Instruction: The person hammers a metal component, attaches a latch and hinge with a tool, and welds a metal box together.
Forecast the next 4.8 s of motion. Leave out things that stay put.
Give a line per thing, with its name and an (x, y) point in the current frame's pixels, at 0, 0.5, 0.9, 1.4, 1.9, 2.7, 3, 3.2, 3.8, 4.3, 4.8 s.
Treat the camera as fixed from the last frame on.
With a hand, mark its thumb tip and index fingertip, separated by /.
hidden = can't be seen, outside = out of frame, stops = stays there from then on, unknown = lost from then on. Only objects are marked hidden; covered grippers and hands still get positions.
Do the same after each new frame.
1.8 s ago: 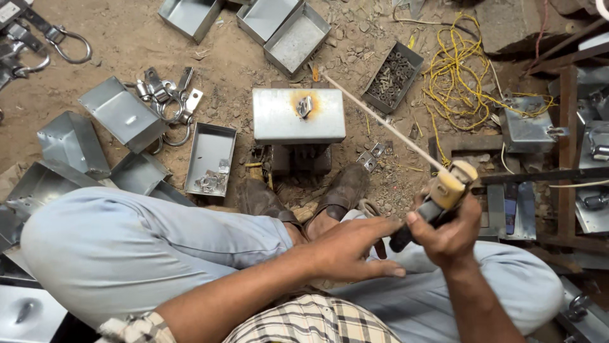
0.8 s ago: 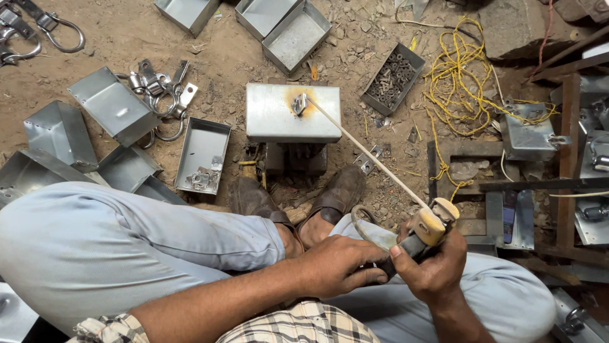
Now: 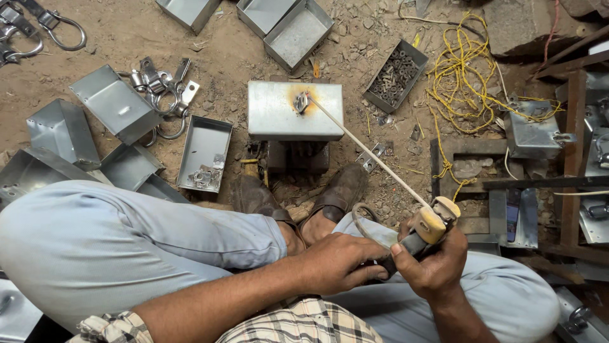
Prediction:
yellow and black welding electrode holder with rod: (424, 232) (425, 232) (433, 232) (423, 232) (423, 230) (431, 233) (432, 231) (431, 223) (431, 181) (431, 120) (489, 161)
left hand: (383, 279)/(384, 264) (382, 279)/(383, 265) (379, 270)/(386, 255) (380, 276)/(383, 261) (380, 276)/(382, 263) (380, 271)/(387, 254) (381, 274)/(386, 254) (383, 277)/(384, 259) (383, 252)/(384, 224) (344, 202)/(331, 207) (293, 229)/(278, 221)
right hand: (397, 246)/(411, 226) (397, 247)/(411, 227) (399, 242)/(416, 223) (395, 245)/(410, 226) (394, 245)/(410, 222) (400, 244)/(415, 222) (397, 242)/(415, 220) (397, 241)/(412, 215) (397, 216)/(399, 187) (393, 149)/(418, 129) (471, 184)/(489, 150)

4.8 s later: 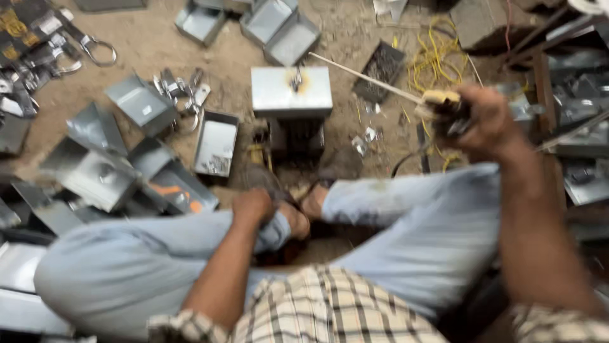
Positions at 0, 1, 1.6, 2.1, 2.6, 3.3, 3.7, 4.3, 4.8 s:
yellow and black welding electrode holder with rod: (444, 108) (503, 164) (457, 104) (430, 70) (407, 90) (369, 139) (366, 140) (364, 147) (364, 147)
left hand: (278, 203)/(264, 198) (279, 232)/(261, 221) (312, 245)/(300, 229) (294, 234)/(290, 213) (252, 213)/(251, 199) (246, 198)/(244, 192) (243, 195)/(241, 190) stops
right hand: (432, 132)/(443, 98) (485, 138)/(493, 121) (484, 99)/(487, 108) (406, 89)/(432, 65) (384, 104)/(397, 96) (368, 125)/(363, 133) (372, 123)/(359, 132) (380, 132)/(388, 122) (366, 137)/(368, 132)

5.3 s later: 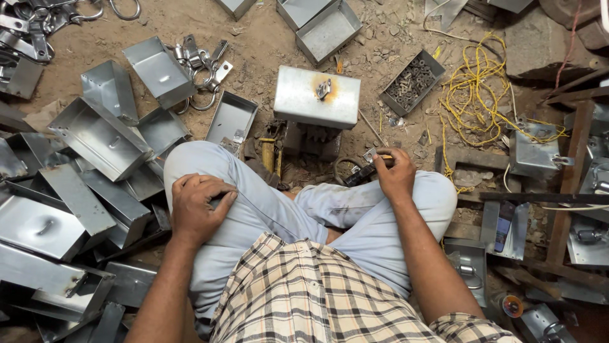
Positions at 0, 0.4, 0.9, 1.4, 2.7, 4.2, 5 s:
left hand: (235, 194)/(233, 190) (237, 194)/(235, 190) (240, 194)/(238, 191) (241, 192)/(238, 189) (243, 191)/(241, 189) (250, 184)/(247, 182) (253, 178)/(251, 174)
right hand: (375, 156)/(379, 152) (374, 158)/(377, 154) (372, 159)/(376, 156) (372, 159)/(375, 157) (371, 161)/(374, 157) (369, 163)/(373, 158) (361, 171)/(365, 168)

